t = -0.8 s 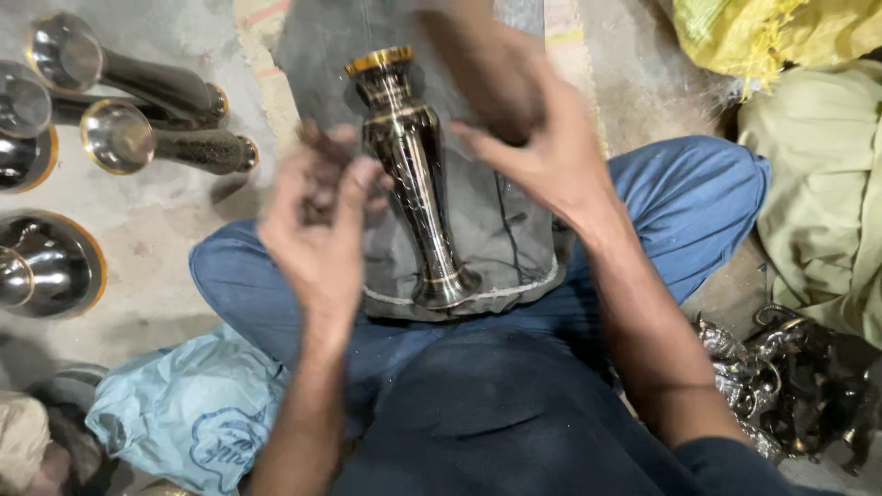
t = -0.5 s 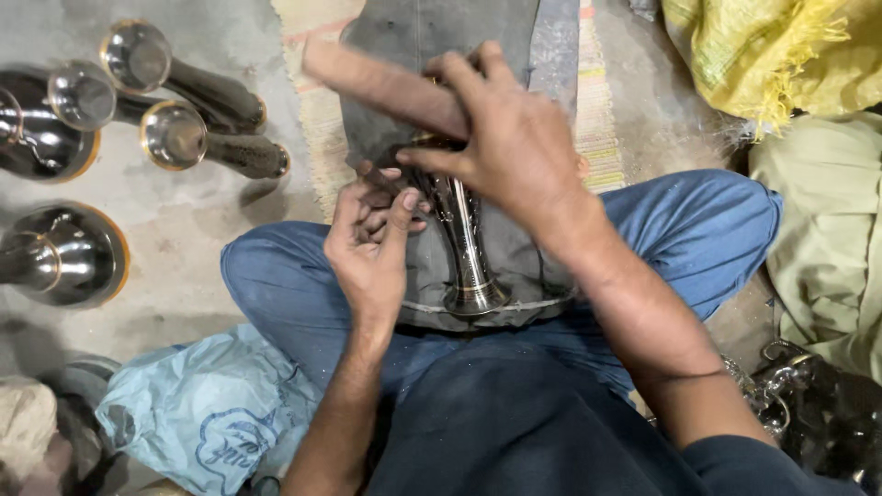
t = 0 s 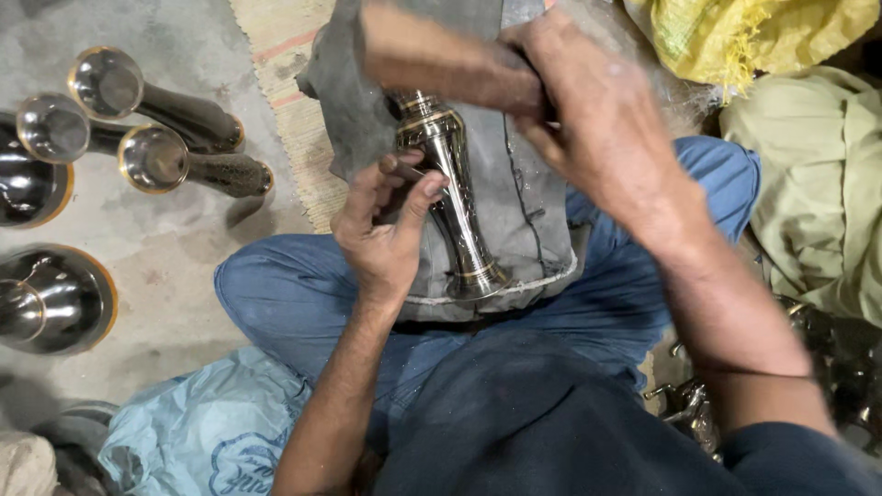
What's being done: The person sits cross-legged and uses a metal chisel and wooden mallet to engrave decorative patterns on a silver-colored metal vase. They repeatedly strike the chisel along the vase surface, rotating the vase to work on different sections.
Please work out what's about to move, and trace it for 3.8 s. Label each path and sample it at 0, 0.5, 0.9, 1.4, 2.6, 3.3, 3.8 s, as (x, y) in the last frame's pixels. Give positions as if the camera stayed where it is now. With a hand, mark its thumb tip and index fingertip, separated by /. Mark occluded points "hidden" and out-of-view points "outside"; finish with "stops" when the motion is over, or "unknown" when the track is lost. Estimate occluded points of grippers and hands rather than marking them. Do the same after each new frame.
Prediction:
wooden block mallet: (469, 69) (450, 108) (506, 67) (561, 136) (617, 282) (622, 197) (623, 250)
metal chisel: (409, 172) (411, 170) (438, 149) (457, 165) (491, 266) (486, 170) (506, 228)
left hand: (437, 183)/(410, 158) (438, 182)/(406, 161) (458, 181)/(436, 154) (473, 191)/(468, 148) (457, 247)/(500, 238) (477, 201)/(492, 166) (458, 217)/(514, 205)
right hand: (513, 113)/(517, 52) (520, 86)/(521, 55) (582, 95)/(577, 47) (607, 136)/(627, 113) (610, 173)/(627, 194) (600, 150)/(629, 159) (619, 158)/(641, 175)

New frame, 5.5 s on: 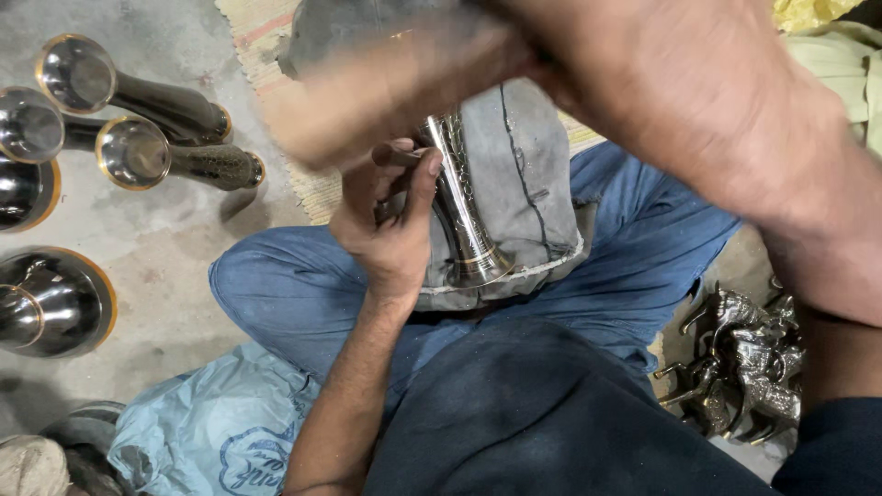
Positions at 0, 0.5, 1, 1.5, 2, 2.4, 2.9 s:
wooden block mallet: (420, 83) (471, 62) (486, 94) (611, 44) (582, 126) (588, 196) (607, 200)
metal chisel: (398, 157) (414, 144) (439, 130) (466, 115) (496, 137) (511, 178) (496, 180)
left hand: (430, 160)/(397, 151) (442, 154)/(413, 136) (446, 157)/(419, 131) (472, 153)/(456, 113) (493, 168)/(497, 120) (490, 197)/(513, 160) (471, 193)/(507, 168)
right hand: (521, 56)/(546, 7) (574, 59)/(605, 17) (594, 79)/(604, 31) (614, 94)/(626, 44) (598, 134)/(616, 121) (591, 142)/(620, 147) (601, 133)/(626, 145)

